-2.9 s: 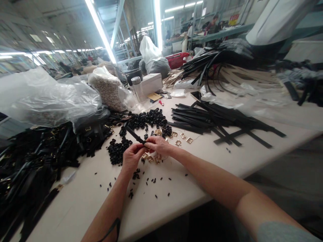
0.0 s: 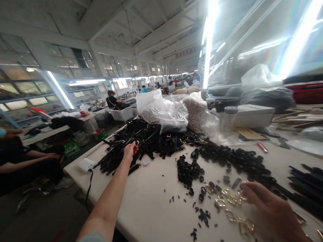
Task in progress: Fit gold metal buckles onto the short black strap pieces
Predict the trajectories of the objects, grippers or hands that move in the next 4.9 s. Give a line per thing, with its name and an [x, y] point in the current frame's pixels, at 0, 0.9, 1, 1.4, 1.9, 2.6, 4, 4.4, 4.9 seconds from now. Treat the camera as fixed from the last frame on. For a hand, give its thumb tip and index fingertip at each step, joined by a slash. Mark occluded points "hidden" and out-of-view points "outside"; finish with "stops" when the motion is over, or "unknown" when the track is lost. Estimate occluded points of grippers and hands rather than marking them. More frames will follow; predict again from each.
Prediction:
short black strap: hidden hidden hidden [294, 195] [233, 201] stops
left hand: [137, 141]/[136, 144] [221, 193]/[216, 186] [223, 194]/[218, 187] [224, 192]/[220, 187] [230, 196]/[223, 189] [217, 185]/[211, 177] [230, 202]/[230, 198] [230, 201]/[232, 203] [216, 185]/[213, 182]
right hand: [244, 188]/[243, 187] [293, 198]/[299, 199] [294, 199]/[297, 201] [283, 191]/[281, 190] [232, 198]/[227, 196] [228, 202]/[229, 201] [225, 201]/[232, 208] [226, 205]/[231, 213] [229, 205]/[232, 209]

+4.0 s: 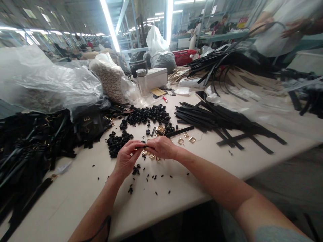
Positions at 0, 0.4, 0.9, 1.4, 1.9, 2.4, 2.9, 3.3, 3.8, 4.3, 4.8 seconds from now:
short black strap: [146, 145] [146, 146] [147, 146] [146, 145] [145, 149] [148, 149] [149, 146] [149, 144] [151, 145] [157, 137] [157, 135]
left hand: [144, 149]/[144, 146] [144, 148]/[145, 149] [134, 143]/[134, 141] [135, 142]/[132, 137] [139, 145]/[139, 151] [140, 144]/[140, 150] [138, 143]/[138, 150] [138, 143]/[137, 145] [143, 146]/[141, 147] [130, 141]/[128, 137] [143, 142]/[144, 141]
right hand: [144, 150]/[150, 150] [145, 152]/[150, 154] [146, 150]/[149, 151] [145, 151]/[145, 145] [146, 146]/[149, 150] [149, 141]/[145, 143] [149, 153]/[149, 147] [149, 146]/[151, 144] [144, 149]/[144, 144] [152, 136]/[153, 138] [154, 134]/[155, 135]

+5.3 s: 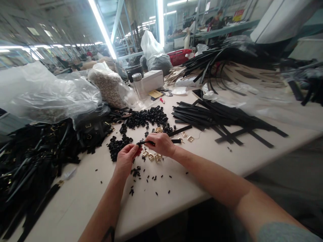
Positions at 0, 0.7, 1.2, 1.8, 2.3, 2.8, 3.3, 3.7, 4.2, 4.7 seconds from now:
short black strap: [150, 143] [147, 146] [146, 147] [147, 148] [144, 148] [148, 141] [148, 141] [148, 142] [143, 151] [150, 146]
gold metal buckle: hidden hidden hidden hidden hidden hidden [146, 152] [145, 147] [139, 144] [139, 143]
left hand: [138, 146]/[137, 147] [141, 148]/[140, 145] [144, 149]/[142, 148] [141, 148]/[140, 151] [138, 148]/[137, 150] [139, 157]/[138, 156] [146, 154]/[147, 154] [145, 151]/[145, 153] [139, 142]/[136, 142] [139, 143]/[138, 139]
right hand: [145, 144]/[147, 143] [142, 148]/[143, 147] [141, 148]/[140, 143] [143, 151]/[149, 149] [142, 150]/[146, 150] [147, 142]/[149, 143] [147, 142]/[150, 143] [147, 143]/[149, 143] [143, 149]/[148, 154] [143, 142]/[146, 148]

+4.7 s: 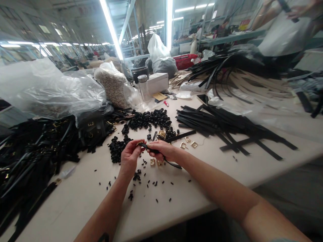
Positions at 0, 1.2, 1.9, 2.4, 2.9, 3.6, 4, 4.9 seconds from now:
short black strap: [152, 150] [142, 149] [147, 149] [140, 147] [142, 146] [147, 152] [141, 152] [140, 150]
left hand: [142, 146]/[141, 141] [145, 151]/[141, 148] [141, 146]/[140, 146] [144, 148]/[142, 149] [142, 146]/[138, 147] [145, 151]/[146, 146] [143, 151]/[142, 150] [143, 151]/[141, 149]
right hand: [145, 145]/[149, 151] [144, 152]/[148, 157] [147, 152]/[151, 156] [147, 151]/[150, 155] [146, 148]/[151, 152] [147, 151]/[149, 154] [147, 152]/[151, 155] [147, 155]/[147, 156]

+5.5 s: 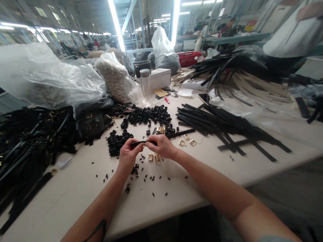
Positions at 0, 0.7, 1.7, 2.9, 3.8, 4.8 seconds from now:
short black strap: [143, 143] [149, 150] [145, 136] [146, 123] [138, 132] [137, 132]
left hand: [144, 144]/[140, 144] [147, 149]/[146, 146] [143, 143]/[143, 143] [127, 135]/[127, 137] [136, 147]/[134, 144] [136, 142]/[135, 143]
right hand: [146, 144]/[150, 148] [147, 148]/[149, 152] [143, 145]/[142, 143] [146, 136]/[148, 139] [143, 145]/[146, 148] [142, 146]/[144, 148]

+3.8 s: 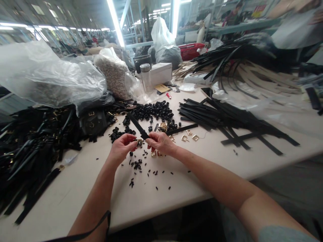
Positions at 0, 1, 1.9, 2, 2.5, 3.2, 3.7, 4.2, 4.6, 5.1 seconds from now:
short black strap: [140, 128] [139, 128] [137, 132] [137, 133] [137, 134] [141, 134] [140, 131] [140, 128] [133, 133] [132, 137]
left hand: [139, 143]/[136, 140] [138, 138]/[137, 139] [142, 141]/[140, 137] [143, 142]/[141, 139] [146, 143]/[145, 140] [146, 142]/[145, 141] [149, 143]/[146, 142] [147, 141]/[144, 140] [141, 138]/[138, 140] [145, 142]/[141, 139]

